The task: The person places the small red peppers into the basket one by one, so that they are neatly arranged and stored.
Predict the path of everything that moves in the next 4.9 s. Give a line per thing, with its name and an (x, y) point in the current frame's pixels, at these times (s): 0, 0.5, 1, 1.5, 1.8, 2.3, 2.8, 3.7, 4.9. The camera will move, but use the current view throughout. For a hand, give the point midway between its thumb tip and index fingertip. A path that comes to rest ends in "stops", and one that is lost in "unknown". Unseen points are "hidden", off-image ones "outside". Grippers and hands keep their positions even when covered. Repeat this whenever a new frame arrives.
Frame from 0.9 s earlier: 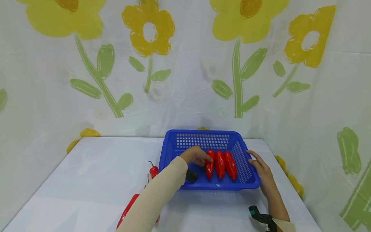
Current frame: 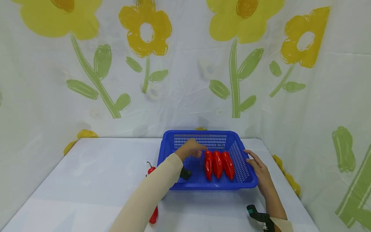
small red pepper: (125, 218) (125, 218) (125, 218) (125, 218) (125, 218) (125, 218) (125, 218) (125, 218) (117, 221)
left hand: (203, 151) (205, 150) (193, 148) (182, 153) (174, 156) (159, 162) (145, 168) (129, 185) (130, 208)

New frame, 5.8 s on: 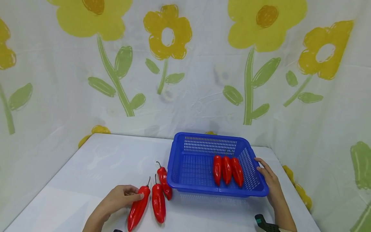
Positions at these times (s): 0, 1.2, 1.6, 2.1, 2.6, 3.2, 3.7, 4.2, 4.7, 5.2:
small red pepper: (139, 208) (145, 190) (154, 176) (168, 163) (183, 154) (197, 149) (203, 152) (207, 162) (206, 166) (207, 168)
left hand: (140, 196) (143, 178) (150, 165) (164, 153) (180, 146) (193, 140) (201, 146) (205, 154) (204, 157) (204, 160)

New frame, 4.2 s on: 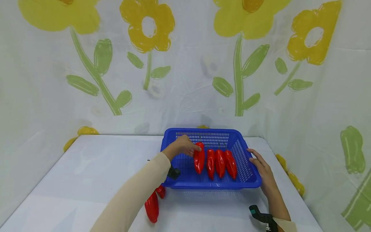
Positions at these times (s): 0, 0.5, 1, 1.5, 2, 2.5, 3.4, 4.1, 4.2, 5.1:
small red pepper: (199, 158) (199, 162) (199, 164) (202, 164) stops
left hand: (197, 150) (196, 153) (197, 155) (198, 157) (195, 153) (193, 148) (180, 148) (156, 152) (152, 154) (142, 185)

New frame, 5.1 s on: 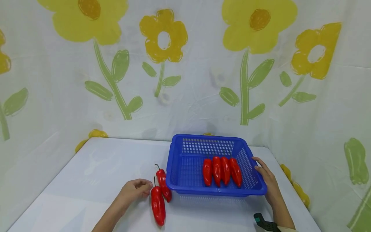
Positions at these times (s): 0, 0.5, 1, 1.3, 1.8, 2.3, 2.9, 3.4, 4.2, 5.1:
small red pepper: (158, 206) (158, 206) (157, 206) (155, 206) (150, 201) (151, 190) (163, 175) (179, 161) (192, 157) (198, 163)
left hand: (151, 186) (151, 197) (151, 199) (150, 199) (145, 194) (146, 181) (158, 165) (175, 153) (189, 150) (196, 157)

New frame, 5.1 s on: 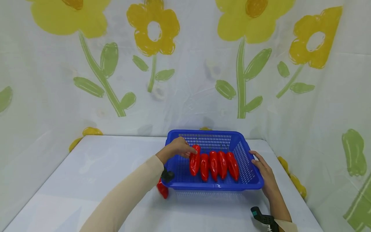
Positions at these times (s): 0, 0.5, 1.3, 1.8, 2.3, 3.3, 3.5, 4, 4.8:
left hand: (192, 153) (191, 156) (192, 156) (192, 155) (190, 146) (164, 149) (157, 156) (148, 174) (152, 176)

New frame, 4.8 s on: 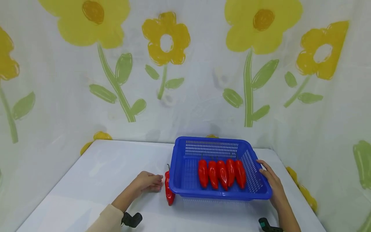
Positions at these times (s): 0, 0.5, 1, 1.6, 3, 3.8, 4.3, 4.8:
small red pepper: (169, 188) (167, 189) (167, 190) (166, 186) (178, 161) (193, 159) (195, 165) (193, 170)
left hand: (160, 181) (162, 183) (162, 181) (163, 183) (174, 157) (189, 157) (191, 163) (190, 163)

